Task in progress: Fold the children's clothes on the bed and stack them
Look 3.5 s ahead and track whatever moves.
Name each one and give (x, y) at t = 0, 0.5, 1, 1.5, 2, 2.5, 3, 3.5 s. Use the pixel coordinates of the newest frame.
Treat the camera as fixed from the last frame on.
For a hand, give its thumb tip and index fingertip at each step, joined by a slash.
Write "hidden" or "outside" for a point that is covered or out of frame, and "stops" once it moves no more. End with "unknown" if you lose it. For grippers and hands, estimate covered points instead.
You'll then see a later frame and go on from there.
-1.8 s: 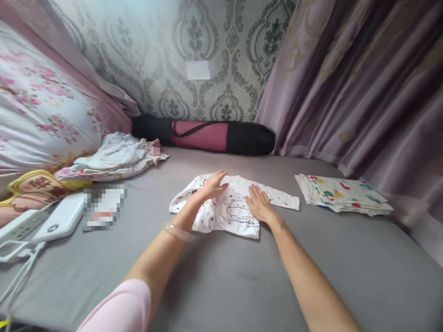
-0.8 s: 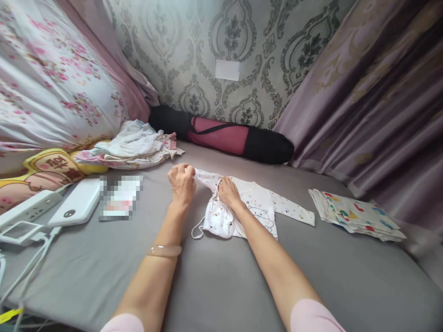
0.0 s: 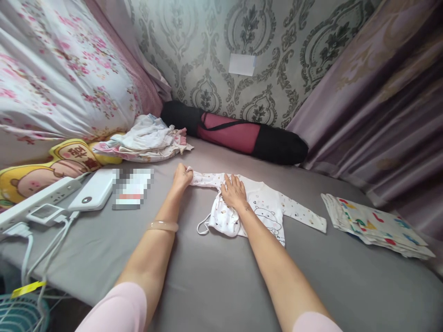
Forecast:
left hand: (190, 170)/(188, 169) (189, 169)/(187, 167) (227, 181)/(227, 176) (199, 178)/(197, 171) (185, 171)/(184, 168) (222, 193)/(223, 195) (240, 225)/(237, 218) (236, 219)/(235, 222)
right hand: (223, 185)/(226, 175) (223, 185)/(226, 176) (223, 189)/(226, 177) (222, 184)/(226, 176) (224, 181)/(227, 174) (247, 215)/(248, 219) (246, 230)/(246, 229) (255, 216)/(254, 215)

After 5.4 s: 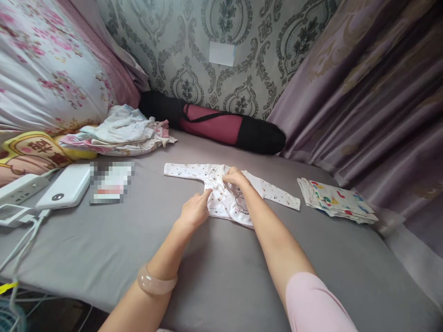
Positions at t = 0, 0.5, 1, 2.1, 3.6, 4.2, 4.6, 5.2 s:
left hand: (203, 206)/(210, 192) (202, 207)/(206, 203) (209, 184)/(214, 188) (230, 182)/(231, 182) (223, 185)/(224, 188) (221, 187)/(223, 189) (218, 180)/(220, 181) (207, 174)/(206, 174)
right hand: (224, 180)/(224, 179) (234, 177)/(234, 171) (240, 174)/(234, 172) (235, 178)/(233, 172) (233, 181)/(225, 175) (238, 177)/(244, 172) (224, 177)/(223, 169) (222, 179)/(223, 171)

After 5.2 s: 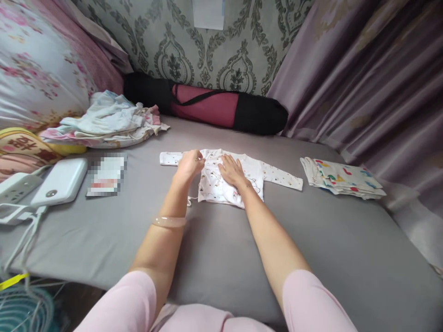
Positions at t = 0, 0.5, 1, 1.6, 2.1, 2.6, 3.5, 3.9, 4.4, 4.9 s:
left hand: (203, 160)/(203, 160) (205, 190)/(198, 197) (205, 186)/(198, 189) (195, 194)/(193, 197) (195, 195)/(190, 198) (206, 188)/(204, 190) (218, 195)/(215, 197) (230, 198)/(232, 188) (225, 200)/(228, 191) (211, 190)/(212, 185)
right hand: (220, 164)/(221, 156) (214, 189)/(207, 178) (213, 188)/(209, 176) (203, 179)/(205, 167) (200, 192)/(204, 177) (261, 196)/(256, 202) (260, 208)/(264, 219) (242, 181)/(241, 171) (237, 199)/(236, 184) (235, 208)/(228, 207)

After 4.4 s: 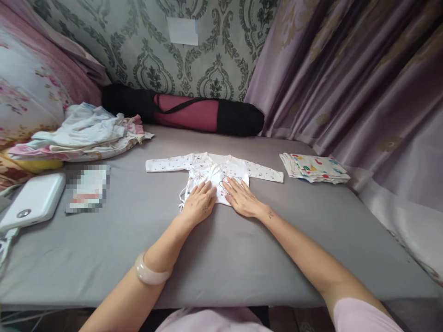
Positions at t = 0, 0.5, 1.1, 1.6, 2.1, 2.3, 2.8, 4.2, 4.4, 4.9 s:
left hand: (214, 198)/(216, 190) (199, 190)/(200, 186) (181, 196)/(179, 199) (155, 188)/(154, 190) (146, 170)/(145, 170) (178, 167)/(180, 166) (212, 174)/(207, 167) (245, 169)/(243, 163) (245, 170)/(243, 163) (246, 171)/(247, 165)
right hand: (225, 196)/(223, 183) (224, 203)/(217, 204) (202, 186)/(207, 173) (185, 186)/(191, 172) (180, 186)/(184, 174) (201, 176)/(202, 164) (266, 165)/(264, 161) (284, 166)/(283, 163) (283, 158)/(284, 156) (253, 150)/(254, 148)

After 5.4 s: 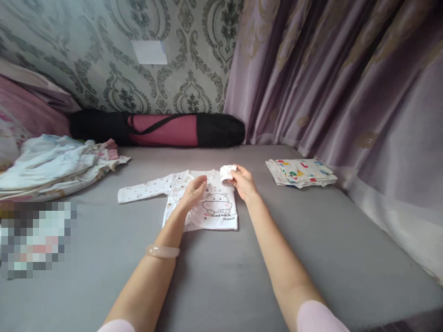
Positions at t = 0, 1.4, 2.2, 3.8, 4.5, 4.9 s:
left hand: (206, 181)/(208, 177) (200, 186)/(204, 176) (197, 191)/(203, 180) (131, 192)/(119, 193) unknown
right hand: (230, 171)/(233, 166) (203, 186)/(203, 177) (226, 182)/(232, 174) (178, 184)/(184, 174) (167, 185)/(173, 175) (167, 187)/(172, 175)

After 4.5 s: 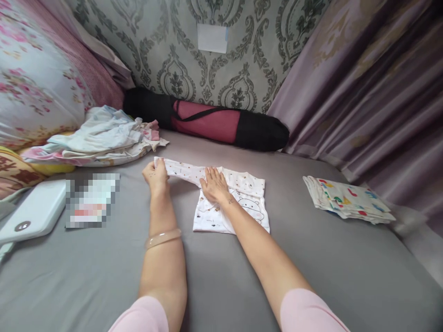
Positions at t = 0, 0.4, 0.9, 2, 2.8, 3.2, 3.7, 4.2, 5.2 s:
right hand: (202, 179)/(207, 169) (200, 180)/(205, 169) (211, 176)/(212, 167) (244, 176)/(243, 173) (226, 187)/(226, 173) (234, 185)/(237, 176) (242, 182)/(247, 174) (243, 186)/(244, 178) (208, 178)/(210, 169)

